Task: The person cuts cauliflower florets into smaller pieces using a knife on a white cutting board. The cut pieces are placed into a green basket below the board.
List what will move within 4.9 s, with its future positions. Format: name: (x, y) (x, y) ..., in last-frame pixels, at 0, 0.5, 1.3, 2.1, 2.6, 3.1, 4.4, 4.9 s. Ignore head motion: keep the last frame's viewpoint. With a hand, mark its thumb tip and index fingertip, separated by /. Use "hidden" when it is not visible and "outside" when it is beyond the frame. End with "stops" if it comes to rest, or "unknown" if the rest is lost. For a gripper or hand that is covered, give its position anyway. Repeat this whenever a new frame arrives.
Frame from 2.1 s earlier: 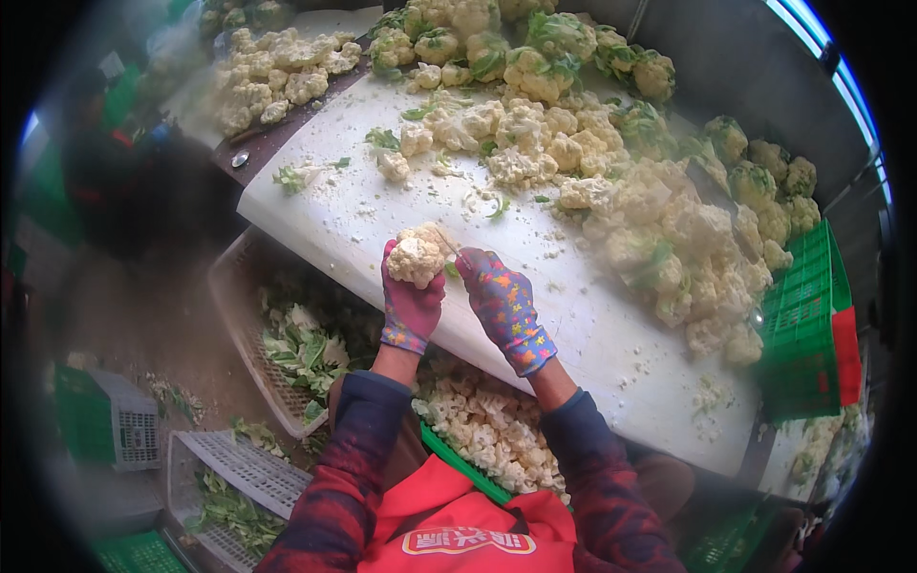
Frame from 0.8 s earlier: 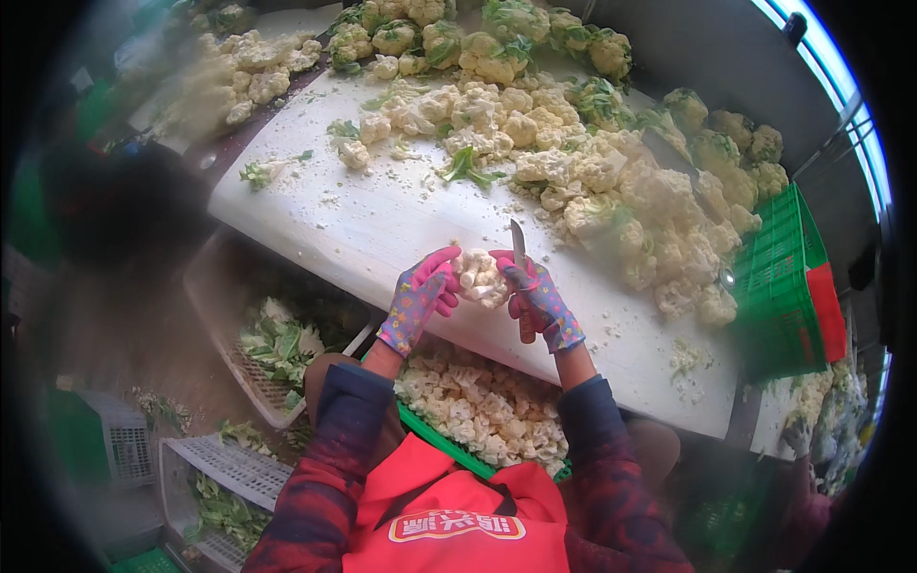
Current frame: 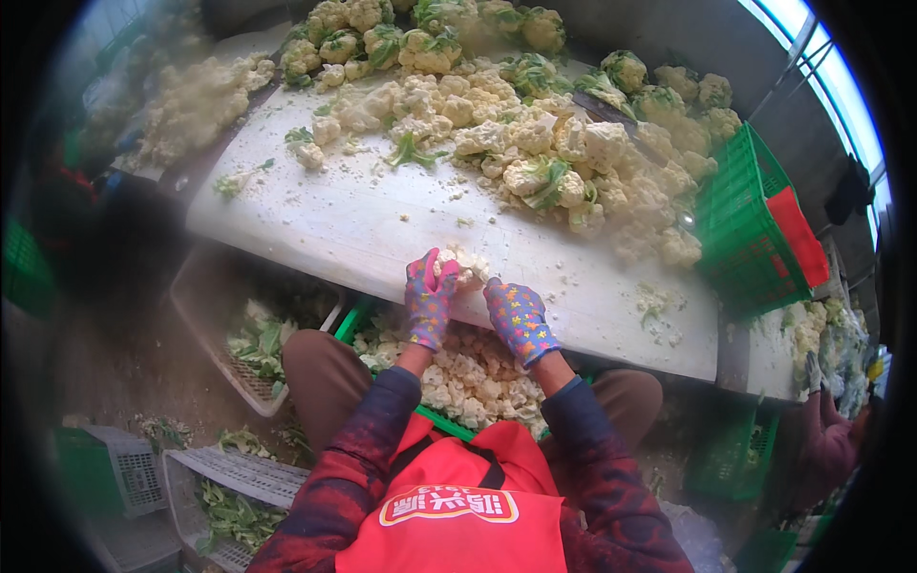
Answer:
small knife: (484, 281) (520, 268) hidden (467, 288) (481, 270) (462, 290) (441, 290) (442, 306)
small cauliflower head: (461, 268) (443, 263) (455, 268) (456, 269) (435, 282) (426, 288) (424, 285) (430, 298)
cauliflower floret: hidden (510, 259) (549, 244) stops
left hand: (454, 268)/(440, 252) (434, 262)/(431, 249) (447, 275)/(436, 252) (453, 286)/(438, 251) (425, 277)/(418, 266) (418, 283)/(414, 266) (422, 290)/(418, 265) (424, 301)/(416, 278)
right hand: (492, 298)/(495, 298) (513, 277)/(509, 291) (465, 292)/(470, 300) (467, 305)/(468, 323) (475, 283)/(470, 295) (454, 305)/(452, 319) (436, 306)/(432, 322) (446, 329)/(450, 333)

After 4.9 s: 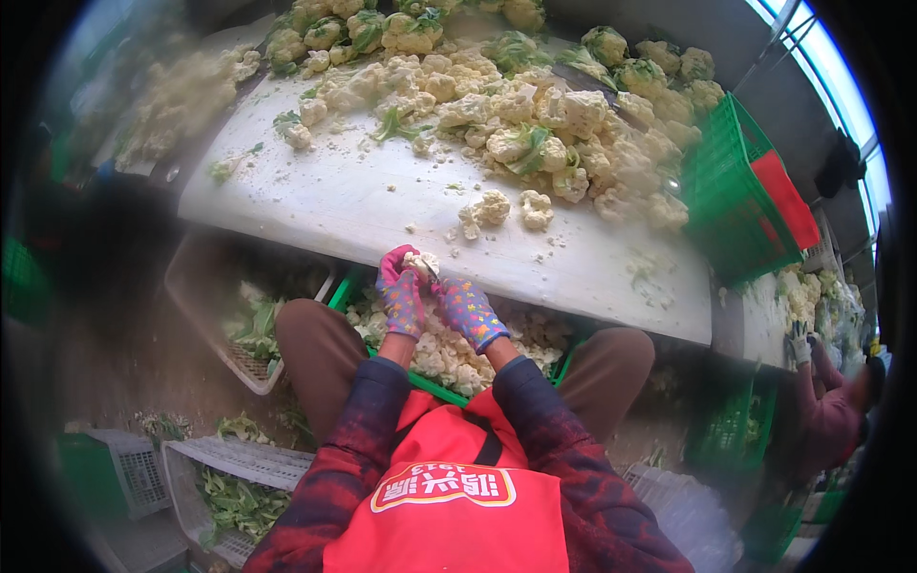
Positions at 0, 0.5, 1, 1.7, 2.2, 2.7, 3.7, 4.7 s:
small knife: (431, 274) (516, 214) (505, 211) (461, 257) (477, 246) hidden hidden (505, 216)
cauliflower floret: (490, 209) (490, 209) (482, 213) (443, 247) (445, 245) (440, 246) (449, 262) hidden
cauliflower floret: (534, 209) (534, 209) (534, 209) (534, 209) (534, 209) (534, 209) (534, 209) (468, 249)
left hand: (413, 268)/(404, 246) (446, 243)/(441, 221) (450, 268)/(450, 259) (450, 264)/(433, 230) (452, 255)/(440, 231) (444, 259)/(434, 236) (449, 268)/(449, 249) (448, 244)/(451, 239)
right hand: (436, 295)/(441, 300) (512, 226)/(513, 237) (492, 205)/(483, 220) (468, 273)/(473, 272) (482, 257)/(481, 269) (451, 281)/(457, 274) (460, 294)/(458, 309) (497, 237)/(502, 222)

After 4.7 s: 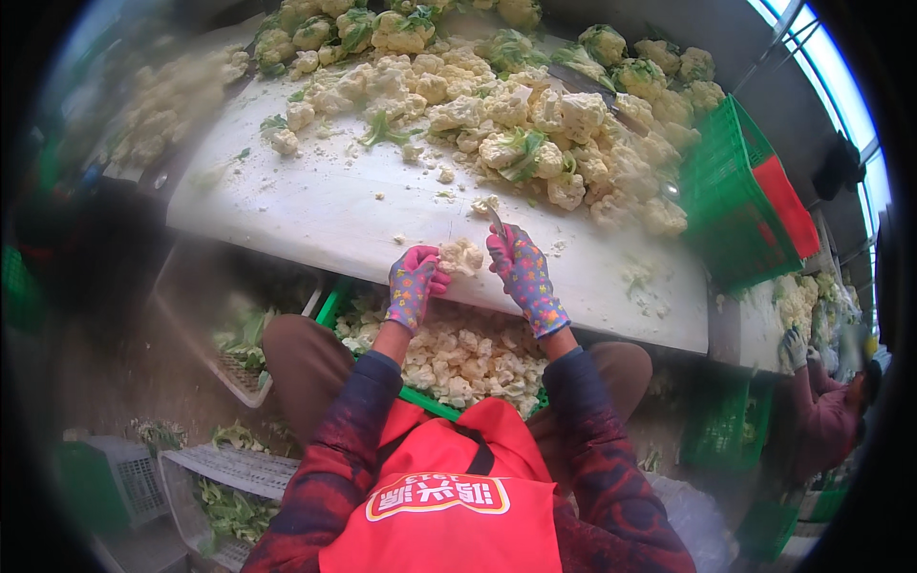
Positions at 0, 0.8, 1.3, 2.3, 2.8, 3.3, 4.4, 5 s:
small knife: (497, 226) (488, 265) (495, 269) (507, 276) (487, 258) (471, 267) (456, 269) (466, 268)
cauliflower floret: (460, 258) (437, 257) (461, 268) hidden hidden hidden hidden hidden
cauliflower chunk: hidden hidden hidden hidden (439, 245) (448, 252) (437, 259) (422, 282)
left hand: (439, 255)/(441, 249) (446, 259)/(432, 250) (448, 278)/(442, 257) (459, 136)/(465, 94) (426, 263)/(447, 212) (450, 265)/(434, 228) (435, 267)/(425, 247) (415, 278)/(414, 265)
right hand: (489, 248)/(494, 232) (487, 282)/(490, 292) (463, 291)/(462, 305) (514, 299)/(507, 291) (499, 285)/(495, 272) (481, 280)/(483, 277) (465, 287)/(470, 289) (471, 289)/(476, 299)

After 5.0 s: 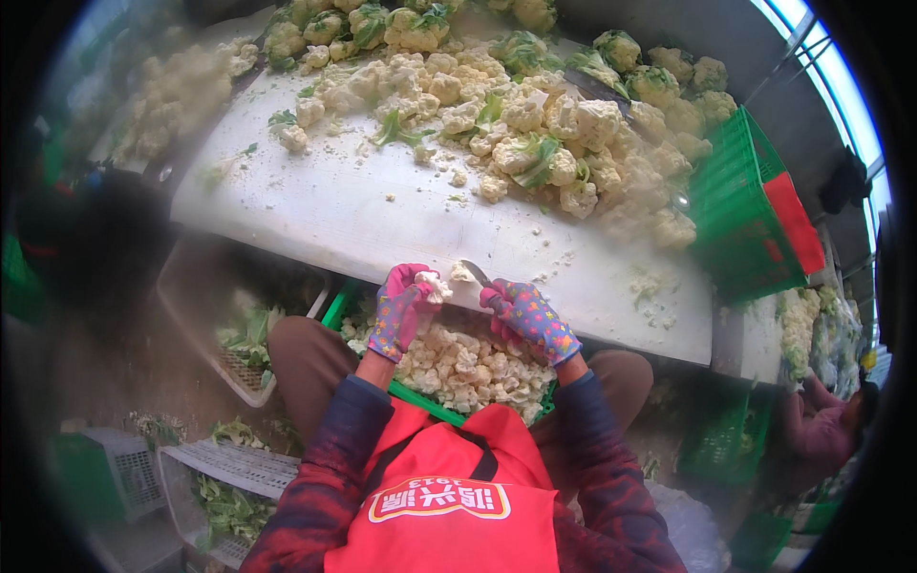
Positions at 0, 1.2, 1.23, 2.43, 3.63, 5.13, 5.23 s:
small knife: (477, 275) hidden hidden hidden hidden (444, 241) (443, 246)
left hand: (424, 283)/(424, 269) (444, 288)/(448, 274) (442, 288)/(446, 277) (436, 287)/(440, 277) (448, 247)/(430, 212) (422, 238)/(413, 218) (425, 243)/(414, 218)
right hand: (481, 296)/(485, 306) (456, 334)/(459, 313) (453, 334)/(456, 315) (467, 112)/(459, 104) (469, 261)/(470, 267) (447, 261)/(447, 270) (441, 252)/(448, 258)

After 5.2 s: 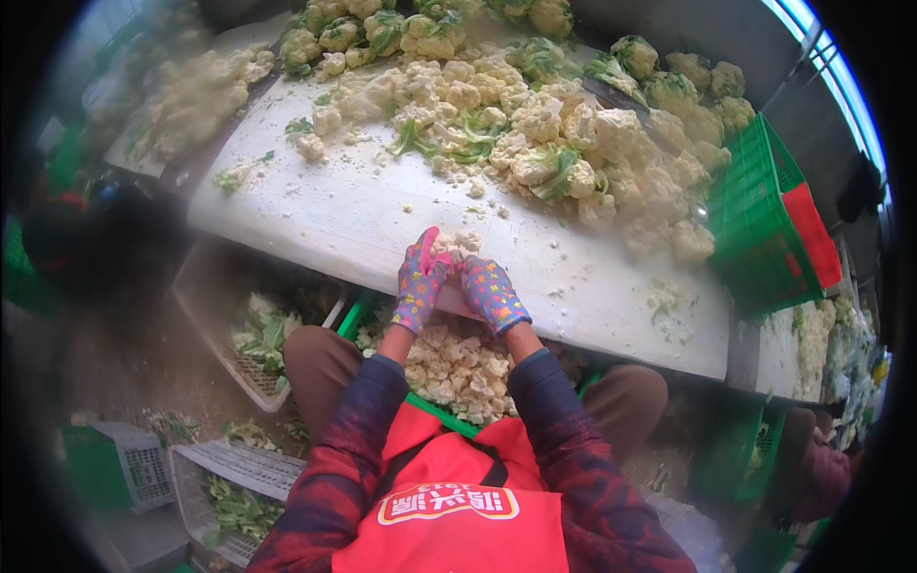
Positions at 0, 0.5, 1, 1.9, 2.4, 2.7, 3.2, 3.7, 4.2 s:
small knife: (460, 258) (451, 264) (464, 266) (480, 265) (474, 301) (470, 256) (461, 180) (443, 220) (426, 260)
cauliflower chunk: (454, 246) (448, 249) (429, 263) (437, 287) hidden hidden hidden hidden hidden
cauliflower floret with stalk: hidden hidden hidden hidden hidden hidden (439, 201) (425, 252) (418, 257)
left hand: (442, 255)/(431, 228) (437, 258)/(426, 233) (420, 249)/(431, 242) (428, 285)/(432, 277) (462, 267)/(471, 237) (498, 336)/(503, 320) (430, 243)/(413, 223) (435, 263)/(414, 246) (426, 271)/(411, 247)
right hand: (458, 264)/(465, 270) (457, 285)/(461, 288) (471, 284)/(471, 286) (477, 286)/(481, 298) (487, 312)/(496, 316) (497, 173)/(494, 175) (445, 187)/(446, 190) (447, 263)/(455, 264) (439, 272)/(446, 278)

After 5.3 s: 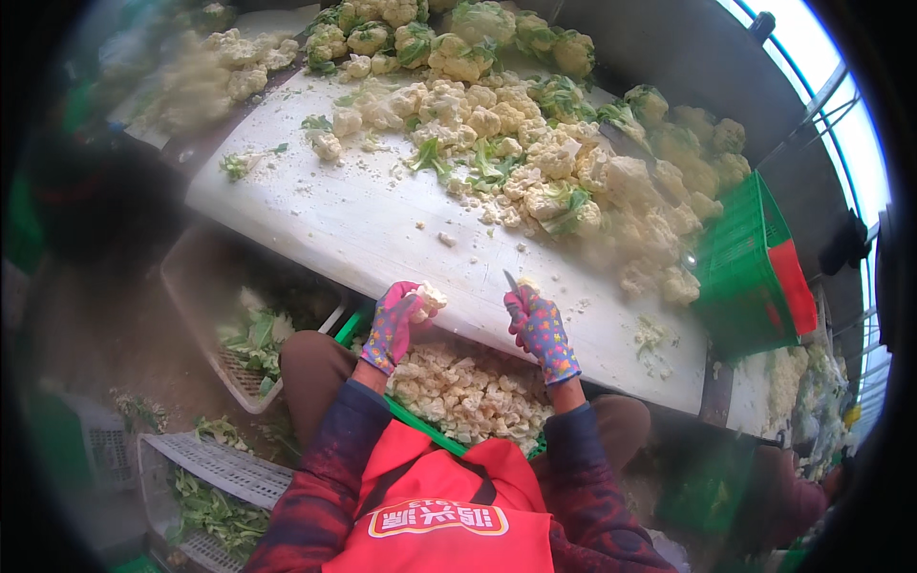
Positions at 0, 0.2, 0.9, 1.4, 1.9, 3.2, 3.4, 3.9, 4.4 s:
small knife: (513, 285) (505, 297) (517, 217) (511, 228) (505, 238) hidden hidden (514, 262) (538, 273)
cauliflower floret with stalk: (427, 301) (462, 325) hidden hidden hidden hidden hidden hidden hidden
cauliflower chunk: hidden hidden (535, 197) (476, 217) (470, 259) (500, 265) (500, 265) (495, 264) (520, 271)
left hand: (421, 298)/(425, 288) (461, 326)/(459, 325) (456, 198)/(463, 186) (468, 246)/(461, 227) (458, 271)/(445, 244) (468, 282)/(468, 272) (474, 292)/(472, 277) (477, 272)/(471, 242) (514, 277)/(510, 258)
right hand: (500, 304)/(503, 312) (509, 300)/(515, 295) (521, 243)/(521, 233) (488, 220)/(491, 204) (497, 261)/(494, 260) (476, 323)/(474, 309) (466, 319)/(469, 316) (516, 275)/(515, 291) (532, 284)/(529, 294)

